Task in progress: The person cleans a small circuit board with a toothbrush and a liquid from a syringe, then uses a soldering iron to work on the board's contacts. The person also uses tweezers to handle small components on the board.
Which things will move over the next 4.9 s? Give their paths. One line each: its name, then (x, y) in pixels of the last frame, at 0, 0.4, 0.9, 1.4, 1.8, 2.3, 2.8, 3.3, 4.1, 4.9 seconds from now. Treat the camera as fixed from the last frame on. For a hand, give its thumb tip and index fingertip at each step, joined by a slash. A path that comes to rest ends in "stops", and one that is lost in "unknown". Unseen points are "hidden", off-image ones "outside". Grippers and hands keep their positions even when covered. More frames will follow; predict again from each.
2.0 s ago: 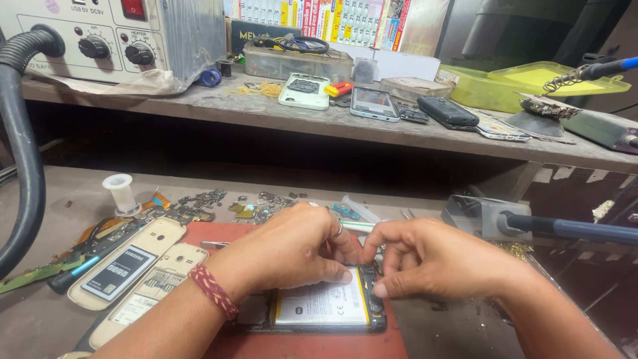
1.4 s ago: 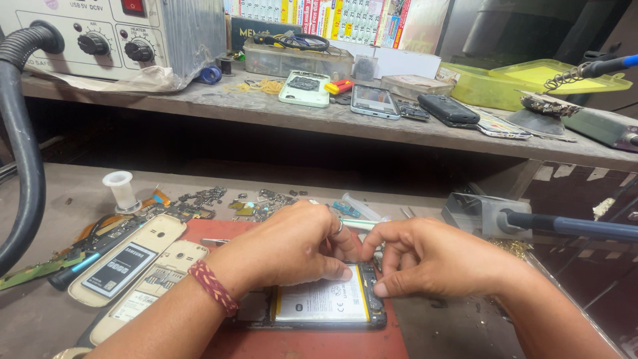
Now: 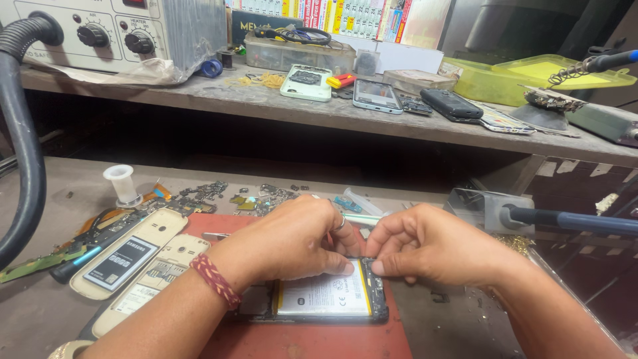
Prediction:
small black circuit board: (374, 281) (374, 282) (378, 274) (383, 263) (381, 265) (372, 267) (379, 271) (381, 255) (372, 244) (370, 271)
left hand: (343, 272)/(355, 255) (345, 272)/(355, 255) (346, 267)/(357, 258) (338, 259)/(369, 266) (346, 264)/(369, 266) (343, 263)/(365, 265) (344, 263)/(368, 265) (373, 274)/(367, 259) (357, 228)/(361, 226) (360, 244)/(369, 244)
right hand: (376, 273)/(370, 263) (375, 275)/(365, 264) (382, 259)/(377, 248) (387, 249)/(379, 241) (390, 256)/(385, 250) (387, 252)/(379, 251) (389, 253)/(377, 252) (388, 237)/(378, 234) (388, 245)/(378, 239) (399, 229)/(390, 225)

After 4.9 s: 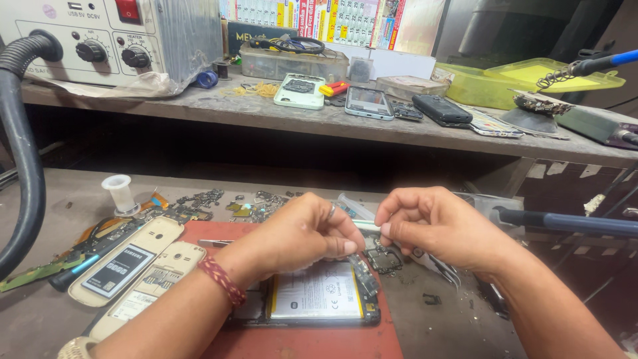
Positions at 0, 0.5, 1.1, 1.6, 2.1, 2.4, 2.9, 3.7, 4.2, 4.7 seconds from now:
small black circuit board: (363, 275) (366, 248) (357, 248) (358, 256) (351, 261) (365, 270) (363, 272) (363, 279) (365, 285) (365, 288)
left hand: (353, 249)/(362, 248) (350, 230)/(360, 227) (354, 234)/(342, 224) (354, 242)/(347, 223) (351, 245)/(344, 226) (362, 247)/(358, 229) (356, 249)/(356, 232) (360, 256)/(370, 223) (360, 257)/(374, 231) (352, 260)/(374, 232)
right hand: (390, 233)/(382, 229) (375, 259)/(366, 248) (371, 251)/(361, 246) (365, 247)/(356, 239) (361, 253)/(355, 246) (377, 253)/(367, 249) (374, 257)/(366, 253) (376, 249)/(371, 248) (374, 283)/(382, 275) (371, 291)/(378, 285)

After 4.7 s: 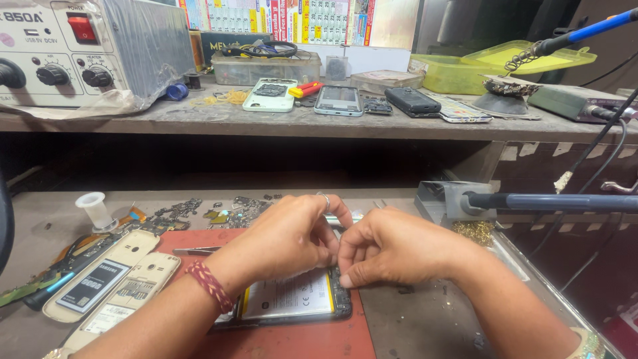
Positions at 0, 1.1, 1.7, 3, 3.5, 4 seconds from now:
left hand: (325, 257)/(346, 227) (334, 285)/(350, 230) (343, 284)/(350, 222) (336, 278)/(346, 217) (314, 254)/(327, 200) (317, 260)/(332, 205)
right hand: (345, 286)/(352, 279) (343, 256)/(353, 251) (343, 281)/(359, 269) (345, 263)/(359, 262) (345, 274)/(339, 263) (341, 285)/(336, 271)

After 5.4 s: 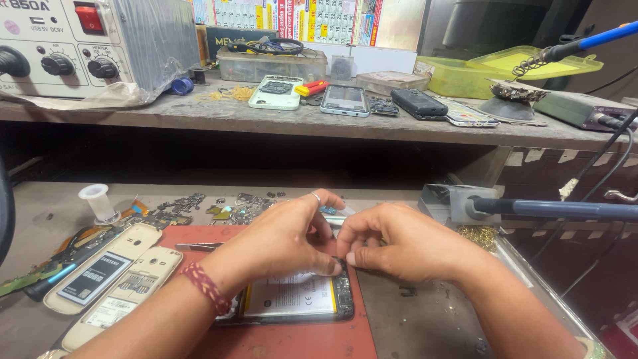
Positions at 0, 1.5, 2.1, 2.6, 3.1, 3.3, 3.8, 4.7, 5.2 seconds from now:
left hand: (342, 274)/(339, 209) (325, 260)/(328, 207) (326, 263)/(335, 212) (332, 269)/(340, 216) (340, 269)/(343, 216) (333, 271)/(339, 222) (334, 265)/(338, 217) (343, 274)/(347, 219) (340, 271)/(336, 215)
right hand: (353, 266)/(341, 257) (350, 270)/(337, 263) (353, 274)/(335, 267) (354, 275)/(336, 269) (358, 279)/(346, 275) (360, 275)/(348, 274) (356, 267)/(340, 264) (359, 245)/(347, 245) (360, 244)/(344, 240)

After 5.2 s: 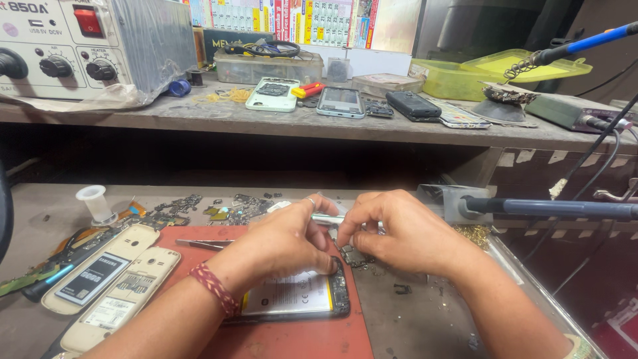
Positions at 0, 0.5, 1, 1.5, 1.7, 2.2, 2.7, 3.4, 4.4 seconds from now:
left hand: (337, 270)/(333, 215) (337, 263)/(333, 211) (304, 250)/(343, 213) (299, 251)/(347, 218) (294, 253)/(346, 229) (287, 230)/(326, 188) (258, 246)/(288, 201) (248, 240)/(265, 205) (219, 278)/(244, 216)
right hand: (356, 243)/(341, 240) (352, 245)/(337, 235) (356, 233)/(344, 226) (358, 228)/(350, 222) (348, 228)/(349, 222) (356, 236)/(346, 226) (324, 246)/(311, 254) (279, 270)/(238, 289) (281, 264)/(233, 294)

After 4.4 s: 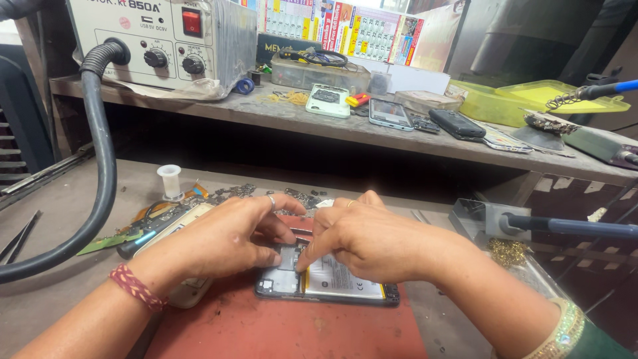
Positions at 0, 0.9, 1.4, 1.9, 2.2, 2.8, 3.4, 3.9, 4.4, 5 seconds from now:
white and green toothbrush: (329, 204) (329, 204) (329, 204) (372, 217) (371, 217) (424, 178) (419, 182) (388, 179) (391, 188) (386, 216)
clear syringe with label: hidden (421, 238) (421, 238) (421, 238) (421, 238) (421, 238) (405, 206) (367, 171) (330, 160) (324, 149)
left hand: (279, 261)/(303, 208) (314, 223)/(332, 193) (358, 231)/(357, 213) (350, 209)/(343, 201) (330, 204)/(328, 198) (384, 223)/(407, 207) (375, 203)/(385, 200) (363, 173)/(331, 120) (327, 158)/(290, 101) (312, 142)/(284, 82)
right hand: (340, 254)/(295, 275) (389, 216)/(377, 206) (411, 239)/(424, 234) (388, 231)/(382, 212) (387, 231)/(378, 217) (436, 196)/(436, 193) (413, 216)/(430, 220) (383, 213)/(384, 216) (400, 203)/(392, 209) (395, 220)/(395, 233)

